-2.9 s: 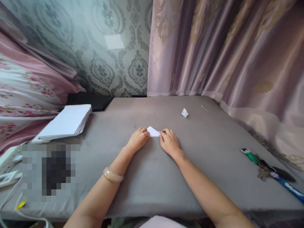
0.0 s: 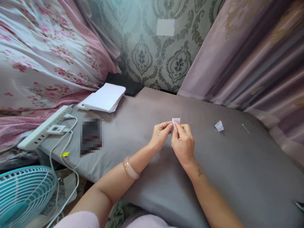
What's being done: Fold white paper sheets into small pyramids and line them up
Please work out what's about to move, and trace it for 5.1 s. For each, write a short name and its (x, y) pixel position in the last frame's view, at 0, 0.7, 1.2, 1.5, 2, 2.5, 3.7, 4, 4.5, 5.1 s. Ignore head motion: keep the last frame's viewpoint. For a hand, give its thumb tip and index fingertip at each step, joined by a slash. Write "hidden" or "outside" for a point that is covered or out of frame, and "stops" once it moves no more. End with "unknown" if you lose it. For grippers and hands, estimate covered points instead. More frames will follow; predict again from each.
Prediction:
folded white paper sheet: (175, 125) (173, 139) (172, 138) (172, 138) (174, 140) (173, 139) (172, 140) (170, 140) (173, 139) (173, 144)
left hand: (175, 124)/(177, 123) (174, 122)/(175, 124) (174, 123)/(176, 124) (174, 122)/(175, 124) (175, 123)/(178, 124) (174, 121)/(174, 121) (174, 124)/(172, 126) (173, 124)/(173, 126) (176, 123)/(175, 125) (176, 124)/(174, 127)
right hand: (176, 128)/(173, 121) (176, 127)/(173, 127) (177, 128)/(173, 122) (177, 127)/(171, 123) (177, 125)/(174, 124) (174, 128)/(178, 122) (174, 128)/(171, 122) (176, 130)/(171, 121) (178, 128)/(173, 123) (175, 127)/(173, 129)

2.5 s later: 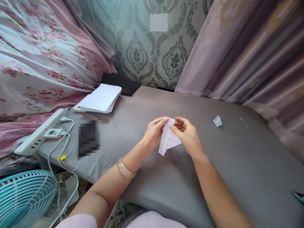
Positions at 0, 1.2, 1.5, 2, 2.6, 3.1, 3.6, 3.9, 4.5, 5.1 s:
folded white paper sheet: (170, 137) (168, 138) (167, 138) (169, 137) (170, 142) (170, 141) (175, 135) (178, 134) (181, 130) (174, 129)
left hand: (170, 119)/(170, 119) (170, 122)/(168, 124) (169, 122)/(169, 124) (171, 121)/(171, 122) (172, 122)/(170, 125) (170, 122)/(169, 125) (174, 126)/(173, 130) (178, 133)/(175, 135) (181, 135)/(184, 131) (173, 123)/(173, 124)
right hand: (170, 126)/(174, 120) (170, 125)/(167, 120) (172, 128)/(167, 118) (174, 125)/(169, 120) (172, 124)/(170, 127) (169, 126)/(167, 126) (176, 123)/(175, 124) (179, 122)/(177, 124) (178, 125)/(179, 127) (170, 135)/(170, 137)

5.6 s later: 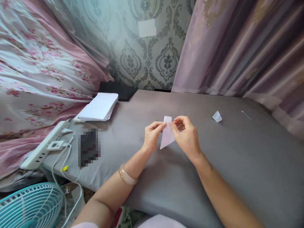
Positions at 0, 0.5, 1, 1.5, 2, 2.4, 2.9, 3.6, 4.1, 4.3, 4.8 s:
right hand: (171, 123)/(174, 121) (171, 125)/(170, 121) (171, 124)/(174, 120) (172, 123)/(171, 124) (171, 122)/(171, 124) (170, 123)/(170, 124) (170, 123)/(170, 124) (171, 123)/(169, 124) (170, 124)/(171, 126) stops

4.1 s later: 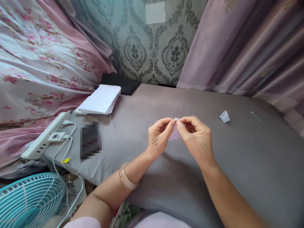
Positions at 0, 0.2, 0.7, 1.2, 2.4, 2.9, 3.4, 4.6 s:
folded white paper sheet: (175, 131) (175, 131) (177, 132) (178, 132) (175, 134) (177, 135) (181, 134) (178, 137)
left hand: (175, 122)/(175, 122) (175, 123)/(175, 122) (177, 126)/(178, 124) (178, 126)/(179, 123) (177, 124)/(176, 122) (177, 123)/(175, 123) (182, 126)/(175, 119) (180, 128)/(180, 127)
right hand: (178, 123)/(179, 124) (178, 123)/(178, 123) (179, 122)/(180, 124) (182, 120)/(181, 124) (181, 123)/(179, 124) (179, 122)/(182, 113) (183, 117)/(181, 117) (179, 122)/(175, 120)

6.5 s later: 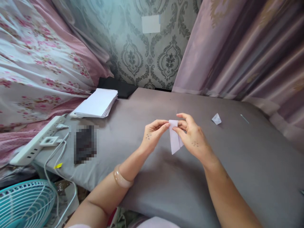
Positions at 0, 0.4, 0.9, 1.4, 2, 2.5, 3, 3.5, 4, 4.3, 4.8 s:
folded white paper sheet: (175, 136) (169, 133) (168, 132) (166, 131) (166, 137) (167, 138) (167, 138) (169, 138) (169, 139) (168, 141) (163, 142)
left hand: (171, 125)/(170, 124) (165, 120)/(165, 122) (164, 120)/(164, 121) (164, 120)/(165, 121) (168, 123)/(168, 122) (168, 123)/(169, 123) (168, 123)/(168, 124) (168, 123)/(168, 123) (167, 123)/(166, 124) (166, 123)/(165, 125) (166, 121)/(166, 122)
right hand: (175, 127)/(176, 116) (171, 126)/(174, 122) (172, 126)/(166, 120) (170, 127)/(165, 119) (171, 125)/(168, 126) (172, 126)/(169, 127) (170, 127)/(168, 129) (168, 125)/(169, 121) (168, 126)/(167, 123) (168, 126)/(165, 122) (172, 132)/(164, 119)

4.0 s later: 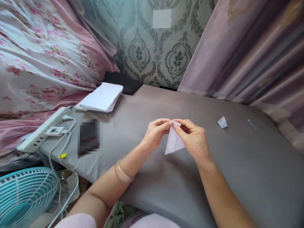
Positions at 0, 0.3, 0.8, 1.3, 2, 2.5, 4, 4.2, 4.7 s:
folded white paper sheet: (174, 139) (173, 140) (168, 141) (171, 137) (172, 141) (171, 141) (176, 131) (170, 126) (171, 130)
left hand: (174, 122)/(172, 124) (173, 122)/(171, 124) (172, 120)/(172, 121) (172, 121)/(170, 122) (172, 122)/(170, 123) (171, 123)/(169, 124) (177, 132)/(175, 128) (170, 127)/(168, 127) (165, 128)/(166, 128)
right hand: (175, 125)/(173, 122) (175, 125)/(171, 122) (177, 132)/(170, 118) (176, 123)/(173, 123) (172, 126)/(169, 126) (171, 126)/(168, 128) (177, 128)/(176, 124) (174, 126)/(175, 119) (175, 127)/(173, 123)

